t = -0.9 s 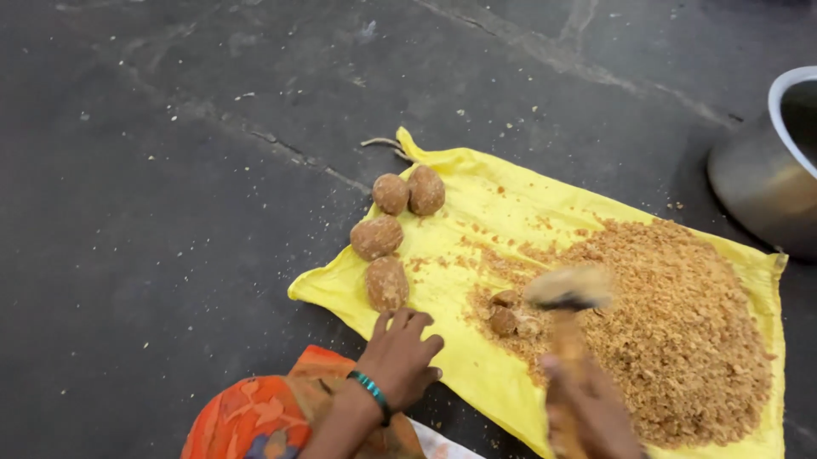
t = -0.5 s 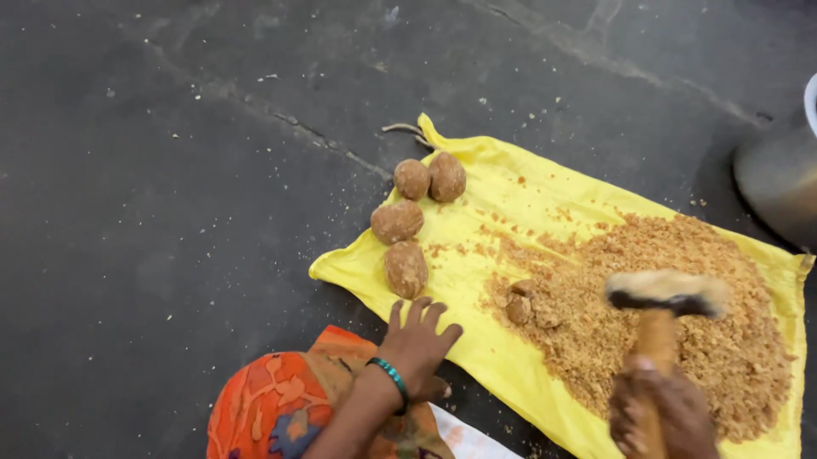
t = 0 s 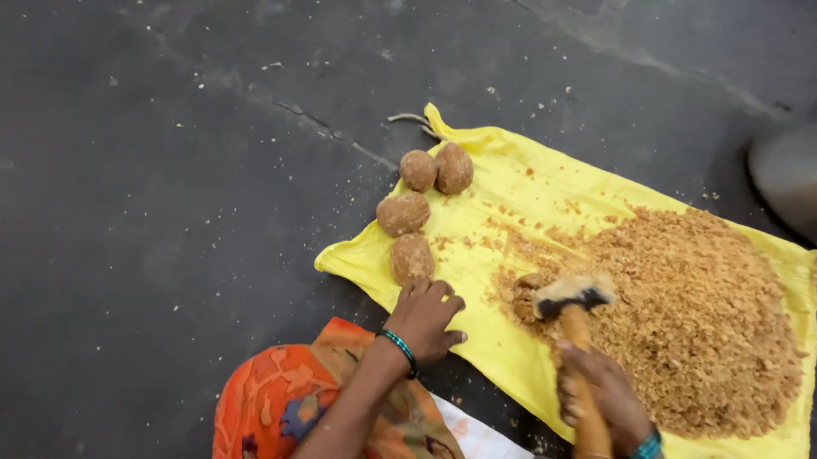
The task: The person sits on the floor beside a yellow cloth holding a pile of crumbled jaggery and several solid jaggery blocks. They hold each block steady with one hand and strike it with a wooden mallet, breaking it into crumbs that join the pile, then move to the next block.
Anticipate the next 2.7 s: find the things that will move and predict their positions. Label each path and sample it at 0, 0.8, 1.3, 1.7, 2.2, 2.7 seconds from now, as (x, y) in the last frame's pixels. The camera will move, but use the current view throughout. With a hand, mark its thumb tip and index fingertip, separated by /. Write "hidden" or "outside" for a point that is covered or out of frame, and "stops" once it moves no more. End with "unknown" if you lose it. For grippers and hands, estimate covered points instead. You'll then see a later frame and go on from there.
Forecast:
wooden-handled mallet: (577, 333) (576, 341) (552, 344) (585, 359) (638, 331) (673, 337)
left hand: (465, 345)/(460, 312) (467, 383)/(472, 336) (457, 388)/(485, 344) (477, 336)/(487, 328) (473, 340)/(469, 311) (471, 315)/(465, 296)
right hand: (559, 352)/(561, 367) (564, 366)/(566, 379) (535, 365)/(541, 366) (562, 403)/(576, 390) (599, 371)/(608, 366) (639, 377)/(634, 377)

